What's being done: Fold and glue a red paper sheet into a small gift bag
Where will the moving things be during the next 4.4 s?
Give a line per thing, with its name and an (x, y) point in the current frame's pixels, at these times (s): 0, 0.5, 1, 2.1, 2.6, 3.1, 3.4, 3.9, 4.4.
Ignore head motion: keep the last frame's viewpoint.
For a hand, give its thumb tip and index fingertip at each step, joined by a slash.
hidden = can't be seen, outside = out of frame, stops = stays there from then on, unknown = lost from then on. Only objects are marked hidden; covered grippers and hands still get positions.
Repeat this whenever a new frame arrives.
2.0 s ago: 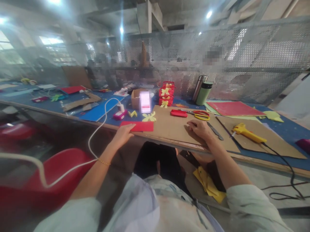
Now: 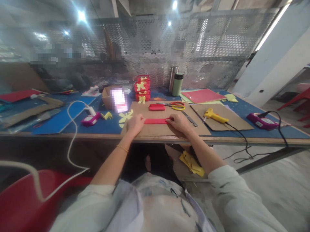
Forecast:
red paper sheet: (155, 121) (158, 127) stops
left hand: (144, 119)/(143, 121) (144, 127)/(144, 129) (143, 127)/(143, 130) (145, 124)/(143, 128) (146, 125)/(144, 128) (146, 124)/(143, 127) (146, 125)/(143, 127) (145, 124)/(142, 125) (145, 126)/(142, 124)
right hand: (166, 119)/(169, 122) (171, 127)/(172, 129) (173, 127)/(173, 130) (173, 126)/(173, 128) (173, 126)/(174, 128) (173, 126)/(173, 126) (172, 127)/(173, 126) (172, 127)/(173, 125) (172, 127)/(174, 121)

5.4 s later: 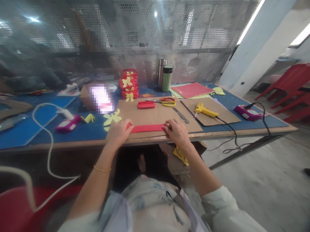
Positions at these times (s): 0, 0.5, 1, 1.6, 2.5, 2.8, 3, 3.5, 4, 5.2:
red paper sheet: (148, 128) (148, 128) (147, 128) (147, 129) (146, 129) (141, 130) stops
left hand: (132, 126)/(132, 126) (133, 126)/(138, 128) (133, 127)/(138, 127) (133, 126)/(137, 127) (133, 127)/(133, 126) (129, 127)/(130, 126) (129, 127)/(130, 126) (126, 126)/(129, 126) (126, 129)/(125, 125) (134, 143)/(137, 132)
right hand: (164, 127)/(164, 124) (163, 127)/(164, 126) (165, 124)/(165, 126) (163, 124)/(164, 124) (157, 127)/(161, 127) (150, 133)/(143, 130) (150, 135)/(141, 130) (148, 137)/(143, 132) stops

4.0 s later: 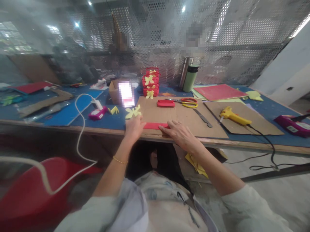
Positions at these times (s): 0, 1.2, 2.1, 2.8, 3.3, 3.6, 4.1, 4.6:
red paper sheet: (157, 126) (159, 127) (159, 126) (159, 128) (168, 134) (167, 134) (166, 128) (166, 126)
left hand: (144, 123)/(143, 119) (151, 137)/(154, 127) (151, 136)/(159, 128) (146, 138)/(144, 129) (157, 133)/(160, 134) (153, 129)/(151, 135) (153, 122)/(151, 127) (166, 134)/(166, 123)
right hand: (165, 134)/(160, 129) (166, 134)/(160, 128) (169, 134)/(166, 127) (171, 140)/(170, 131) (183, 135)/(178, 137) (183, 128)/(182, 132) (184, 123)/(182, 124) (158, 140)/(157, 127)

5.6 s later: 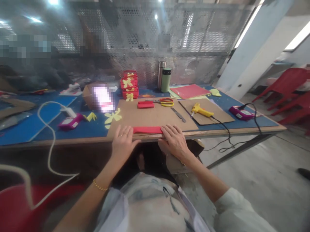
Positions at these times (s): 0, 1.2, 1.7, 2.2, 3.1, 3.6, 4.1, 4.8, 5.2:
flat metal knife: (178, 115) (178, 115) (178, 114) (174, 119) (173, 128) (171, 131) (170, 131) stops
left hand: (139, 139)/(135, 129) (146, 126)/(144, 123) (144, 125)/(147, 128) (146, 127)/(146, 124) (150, 128)/(153, 128) (150, 128)/(157, 125) (151, 128)/(158, 125) (149, 127)/(157, 124) (148, 127)/(157, 124)
right hand: (160, 137)/(160, 129) (160, 123)/(160, 123) (178, 117)/(179, 118) (180, 123)/(177, 124) (175, 130)/(169, 129) (176, 132)/(168, 129) (176, 132)/(168, 130) (172, 132)/(168, 131) (173, 134)/(168, 133)

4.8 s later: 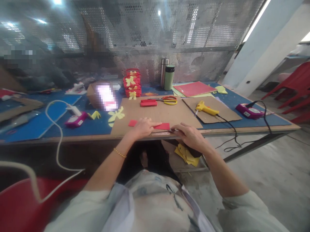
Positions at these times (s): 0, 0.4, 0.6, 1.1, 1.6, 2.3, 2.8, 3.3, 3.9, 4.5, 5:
flat metal knife: (172, 131) (171, 131) (170, 131) (169, 132) (169, 133) (167, 131) (167, 132) (166, 132) (163, 132) (158, 132) (156, 133)
left hand: (152, 126)/(160, 123) (151, 126)/(160, 123) (150, 126)/(160, 123) (150, 126)/(160, 123) (150, 125)/(160, 123) (145, 135)/(144, 127) (145, 128)/(147, 124) (146, 128)/(148, 124) (141, 129)/(147, 124) stops
right hand: (175, 131)/(170, 130) (175, 133)/(170, 132) (172, 132)/(168, 131) (171, 133)/(168, 133) (170, 134)/(169, 135) (169, 132)/(164, 132) (170, 133)/(164, 131) (171, 133)/(165, 132) (167, 133)/(161, 132) (162, 134)/(157, 133) (160, 134)/(155, 132)

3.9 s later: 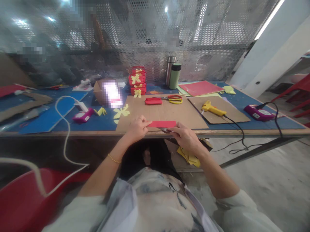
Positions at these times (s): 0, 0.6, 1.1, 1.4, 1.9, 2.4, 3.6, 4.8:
red paper sheet: (155, 124) (155, 124) (155, 124) (156, 124) (155, 124) (155, 123) (162, 123) (162, 123)
flat metal knife: (168, 131) (163, 131) (161, 131) (160, 131) (157, 131) (158, 130) (164, 130) (161, 131)
left hand: (145, 126)/(152, 122) (145, 126)/(152, 122) (145, 126)/(152, 122) (142, 124)/(152, 122) (138, 125)/(146, 122) (145, 133)/(143, 124) (148, 127)/(149, 121) (143, 125)/(146, 126)
right hand: (172, 132)/(166, 130) (167, 132)/(162, 131) (165, 132)/(159, 130) (163, 132)/(158, 131) (161, 132)/(156, 131) (163, 132)/(158, 131) (167, 130)/(163, 130) (167, 133)/(160, 129)

